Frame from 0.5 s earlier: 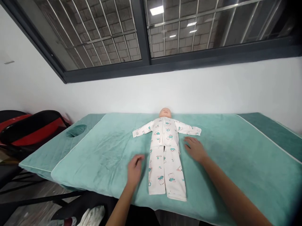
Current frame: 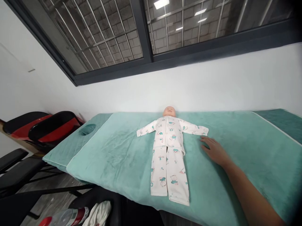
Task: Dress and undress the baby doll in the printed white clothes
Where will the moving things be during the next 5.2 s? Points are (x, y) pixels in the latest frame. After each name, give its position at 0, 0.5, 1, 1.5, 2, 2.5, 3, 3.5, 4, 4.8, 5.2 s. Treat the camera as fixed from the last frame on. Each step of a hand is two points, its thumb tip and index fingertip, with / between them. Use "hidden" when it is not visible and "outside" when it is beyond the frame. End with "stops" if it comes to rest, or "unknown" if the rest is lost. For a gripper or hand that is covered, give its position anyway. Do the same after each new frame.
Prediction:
bundle of cream baby clothes: (98, 214) (89, 188) (157, 139) (211, 150) stops
right hand: (202, 145)/(199, 142) (203, 145)/(201, 141) (145, 156)/(153, 125) (206, 147)/(210, 135) (190, 132)/(190, 128) (167, 118)/(169, 122) (171, 114)/(173, 118) (167, 129)/(170, 131) (170, 127)/(172, 131) (172, 124)/(172, 128) (172, 123)/(172, 126)

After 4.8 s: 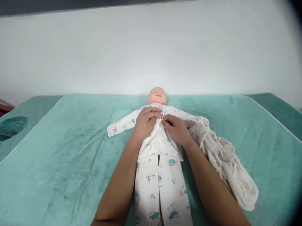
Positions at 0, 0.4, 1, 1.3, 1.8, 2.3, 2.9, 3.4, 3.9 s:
left hand: (154, 116)/(163, 118) (156, 117)/(165, 118) (154, 116)/(161, 119) (154, 116)/(162, 118) (154, 116)/(160, 119) (157, 122)/(160, 123) (157, 129)/(158, 131) (157, 128)/(159, 131) (158, 124)/(159, 128)
right hand: (164, 120)/(165, 126) (164, 119)/(164, 122) (163, 122)/(162, 122) (164, 120)/(162, 120) (166, 118)/(167, 119) (160, 127)/(168, 131) (162, 137)/(164, 141) (163, 128)/(164, 135) (163, 126)/(165, 134)

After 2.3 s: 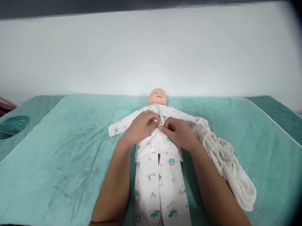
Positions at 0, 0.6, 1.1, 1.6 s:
left hand: (158, 123)/(160, 124) (157, 130)/(158, 131) (157, 128)/(159, 131) (158, 125)/(159, 129)
right hand: (160, 128)/(168, 131) (162, 137)/(164, 142) (163, 129)/(164, 136) (163, 127)/(165, 134)

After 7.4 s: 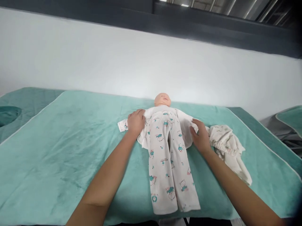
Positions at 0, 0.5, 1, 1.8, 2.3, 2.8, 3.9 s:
baby doll: (165, 126) (165, 124) (168, 126) (167, 127) (166, 122) (166, 123) (159, 124)
printed white baby shirt: (185, 127) (183, 122) (146, 134) (145, 135) (184, 125) stops
left hand: (142, 116)/(145, 111) (140, 114)/(142, 113) (138, 117)/(144, 112) (140, 121)/(139, 118) (132, 125)/(132, 115) (182, 118)/(180, 110) (179, 118)/(180, 115)
right hand: (191, 127)/(191, 121) (144, 118)/(143, 117) (147, 118)/(144, 116) (148, 116)/(146, 114) (190, 122)/(193, 117) (191, 120)/(192, 122) (199, 120)/(201, 122)

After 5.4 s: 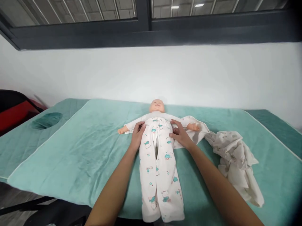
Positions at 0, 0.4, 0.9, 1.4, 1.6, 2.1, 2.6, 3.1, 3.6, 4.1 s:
baby doll: (158, 127) (158, 127) (158, 127) (160, 133) (162, 129) (164, 129) stops
printed white baby pants: (159, 166) (160, 169) (159, 174) (149, 175) (152, 172) (160, 168) (160, 174) (161, 182) (165, 193) (164, 196)
left hand: (145, 125)/(145, 122) (147, 143)/(149, 124) (147, 141)/(147, 138) (146, 137)/(146, 134) (146, 134)/(145, 132) (148, 151)/(149, 135) (149, 148)/(145, 151) (153, 174)/(149, 160) (156, 203)/(151, 169) (158, 213)/(158, 190)
right hand: (169, 134)/(171, 121) (169, 135)/(177, 135) (169, 141)/(172, 138) (166, 167)/(169, 158) (169, 152)/(174, 152) (178, 140)/(179, 137) (173, 155)/(177, 154) (173, 174)/(177, 170) (178, 216)/(175, 174) (172, 212)/(171, 183)

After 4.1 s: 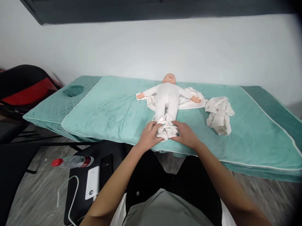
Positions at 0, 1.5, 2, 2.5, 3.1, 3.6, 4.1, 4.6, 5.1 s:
baby doll: (168, 98) (168, 98) (168, 98) (166, 98) (165, 95) (124, 84) (117, 90) stops
printed white baby shirt: (187, 99) (187, 99) (187, 99) (187, 99) (187, 99) (187, 99) (187, 99) (169, 103) (176, 103)
printed white baby pants: (166, 128) (171, 64) (152, 105) (144, 112) (138, 110) (138, 110) (138, 110) (143, 111) (162, 106)
left hand: (162, 137)/(162, 125) (172, 21)/(165, 11) (158, 91)/(157, 90) (147, 106)/(144, 98) (159, 98)/(164, 102) (114, 87)/(120, 91) (105, 95)/(102, 95) (142, 108)/(148, 107) (169, 94)/(168, 87)
right hand: (171, 137)/(171, 122) (169, 29)/(172, 23) (165, 78)/(166, 82) (168, 82)/(168, 85) (167, 82)/(165, 85) (127, 71)/(136, 69) (136, 79)/(139, 85) (165, 99)/(168, 97) (174, 106)/(170, 97)

